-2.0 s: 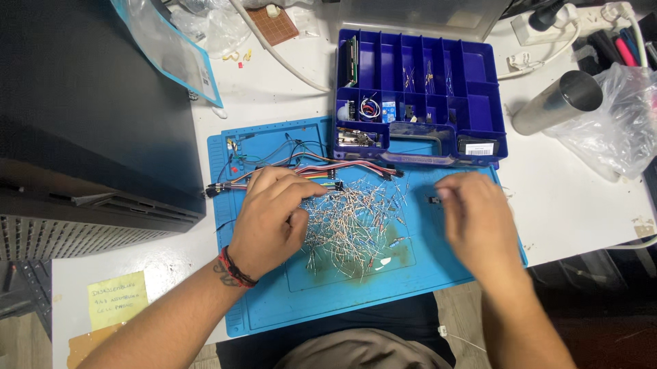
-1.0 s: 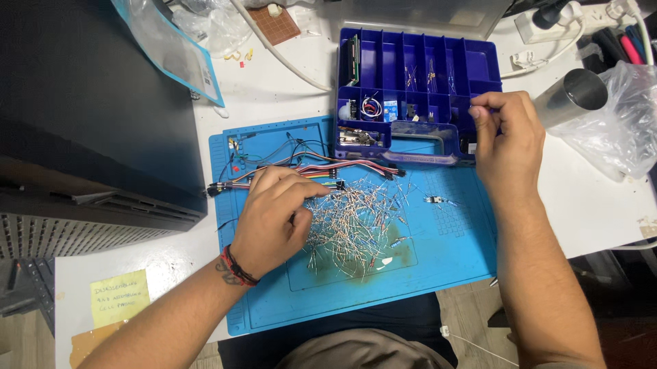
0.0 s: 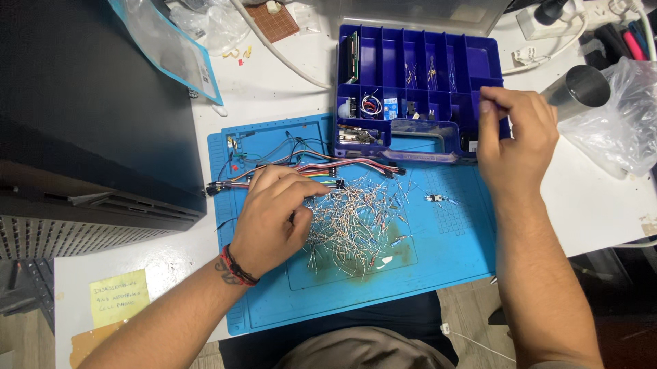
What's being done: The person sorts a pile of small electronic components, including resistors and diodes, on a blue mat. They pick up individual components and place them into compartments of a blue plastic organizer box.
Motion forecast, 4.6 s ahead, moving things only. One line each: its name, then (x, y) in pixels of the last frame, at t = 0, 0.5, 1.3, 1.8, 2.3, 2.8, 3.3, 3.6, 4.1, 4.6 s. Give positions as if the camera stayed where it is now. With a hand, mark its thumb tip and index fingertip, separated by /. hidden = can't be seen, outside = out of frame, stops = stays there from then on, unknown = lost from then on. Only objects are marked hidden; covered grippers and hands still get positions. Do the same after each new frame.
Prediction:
small black and white component: (434, 198) (434, 198) (444, 161) (434, 113) stops
tiny dark component with leads: hidden hidden hidden hidden hidden (398, 176) (403, 177) (438, 129) hidden hidden
left hand: (297, 205)/(325, 192) (297, 204)/(325, 192) (297, 204)/(325, 192) (298, 203)/(325, 192) (301, 200)/(325, 192) (302, 198)/(324, 192) (303, 197)/(325, 192) (305, 198)/(324, 192) (295, 191)/(315, 182) (312, 196)/(315, 181)
right hand: (489, 99)/(482, 93) (450, 199)/(446, 183) (452, 172)/(453, 161) (440, 112)/(454, 87) (414, 186)/(398, 169) (411, 183)/(413, 173) (422, 180)/(425, 176) (444, 130)/(454, 129) (408, 152)/(417, 149) (343, 221)/(350, 186)

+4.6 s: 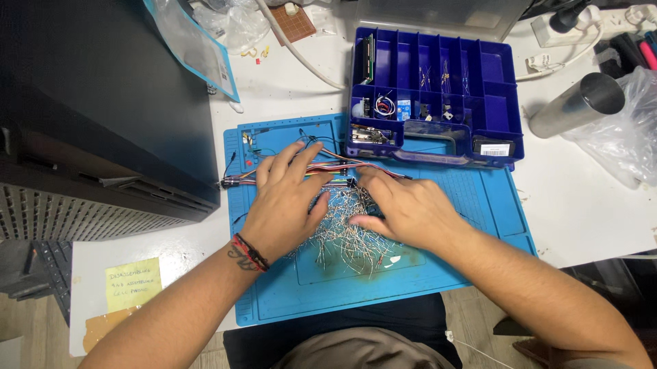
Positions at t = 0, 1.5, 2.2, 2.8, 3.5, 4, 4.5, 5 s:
small black chip: (351, 182) (351, 182) (351, 182) (351, 182) (338, 187) (343, 190) (341, 194) (336, 193)
left hand: (325, 192)/(328, 178) (331, 197)/(331, 178) (325, 196)/(328, 189) (320, 184)/(323, 182) (321, 180)/(322, 177) (329, 199)/(331, 190) (326, 199)/(322, 199) (326, 201)/(328, 197)
right hand: (354, 218)/(362, 184) (369, 195)/(369, 173) (371, 200)/(369, 193) (370, 197)/(368, 177) (344, 208)/(343, 192) (358, 197)/(356, 197) (350, 200)/(357, 202) (345, 203)/(354, 203)

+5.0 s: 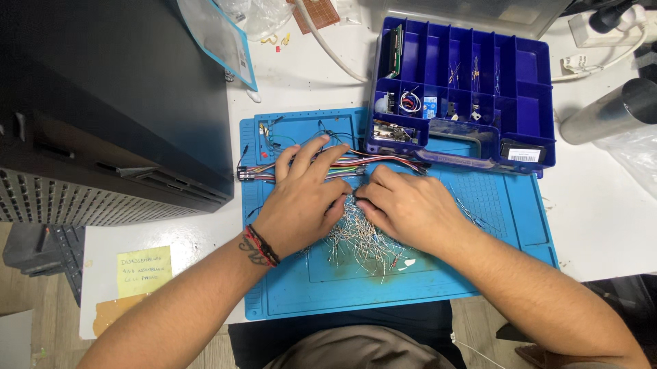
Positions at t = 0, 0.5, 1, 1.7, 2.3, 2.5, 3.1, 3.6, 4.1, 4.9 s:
small black chip: (354, 192) (354, 192) (357, 187) (357, 187) (408, 141) (455, 108) hidden hidden hidden hidden
right hand: (362, 202)/(372, 203) (359, 199)/(371, 203) (362, 198)/(371, 205) (364, 200)/(367, 205) (414, 146)/(413, 145) (464, 108)/(463, 96) (368, 192)/(373, 194) (371, 190)/(373, 182) (373, 190)/(374, 191) (371, 195)/(364, 191)

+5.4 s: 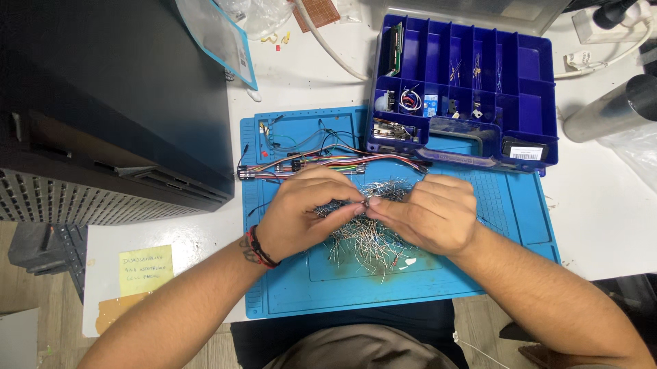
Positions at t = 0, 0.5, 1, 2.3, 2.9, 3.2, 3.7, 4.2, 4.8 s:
thin resistor with wire leads: (366, 203) (361, 201) (358, 202) (361, 198) (364, 191) (364, 193) (363, 198) (364, 196) (359, 186)
left hand: (361, 205)/(366, 198) (355, 201)/(359, 198) (352, 201)/(356, 201) (355, 201)/(355, 197) (354, 194)/(354, 191) (357, 197)/(358, 194) (358, 200)/(359, 197) (359, 200)/(361, 194) (353, 189)/(357, 183)
right hand: (371, 202)/(371, 202) (364, 200)/(364, 197) (366, 192)/(360, 198) (369, 192)/(367, 199) (375, 185)/(374, 174) (372, 187)/(367, 180) (364, 194)/(362, 194) (369, 192)/(363, 194) (363, 202)/(370, 157)

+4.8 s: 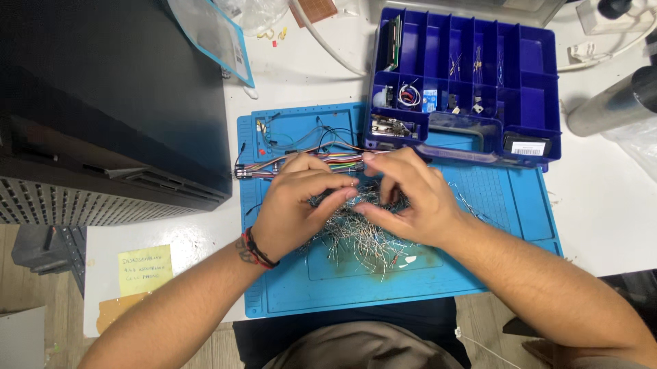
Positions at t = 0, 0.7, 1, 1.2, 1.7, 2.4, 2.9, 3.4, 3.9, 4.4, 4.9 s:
thin resistor with wire leads: (355, 186) (355, 189) (359, 182) (398, 147) (492, 63) hidden hidden hidden hidden hidden hidden
left hand: (349, 189)/(353, 182) (349, 196)/(358, 182) (350, 194)/(358, 177) (348, 189)/(352, 172) (345, 187)/(348, 175) (343, 201)/(346, 187) (341, 200)/(344, 194) (352, 197)/(353, 192) (352, 197)/(355, 190) (355, 200)/(355, 194) (351, 196)/(353, 192)
right hand: (359, 202)/(366, 156) (356, 205)/(351, 164) (357, 204)/(358, 157) (389, 172)/(407, 118) (483, 84)/(508, 17) (384, 185)/(399, 183) (368, 193)/(369, 190) (367, 197)/(367, 193) (372, 188)/(371, 191) (373, 191)/(373, 199) (365, 193)/(363, 191)

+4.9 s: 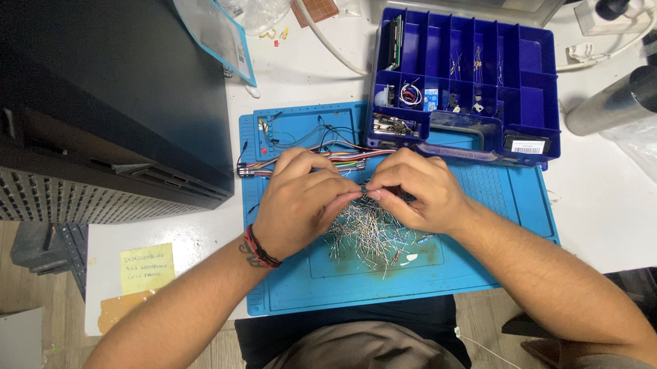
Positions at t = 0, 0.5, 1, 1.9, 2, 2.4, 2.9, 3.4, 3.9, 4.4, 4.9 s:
small diode with wire leads: (364, 190) (367, 189) (366, 187) (364, 187) (365, 187) (365, 187) (364, 188) (364, 192) (366, 192) (388, 155) (485, 56)
left hand: (354, 193)/(356, 188) (355, 192)/(355, 187) (355, 190)/(355, 186) (354, 191)/(356, 185) (356, 192)/(357, 186) (356, 192)/(359, 184) (354, 192)/(359, 182) (356, 193)/(356, 190) (357, 195)/(354, 195) (346, 181)/(346, 179) (353, 186)/(352, 186)
right hand: (368, 189)/(366, 188) (376, 186)/(374, 188) (371, 183)/(369, 178) (371, 188)/(370, 176) (373, 187)/(369, 171) (372, 184)/(370, 185) (371, 183)/(370, 181) (369, 189)/(368, 187) (369, 193)/(370, 190) (396, 157)/(395, 154) (495, 73)/(499, 70)

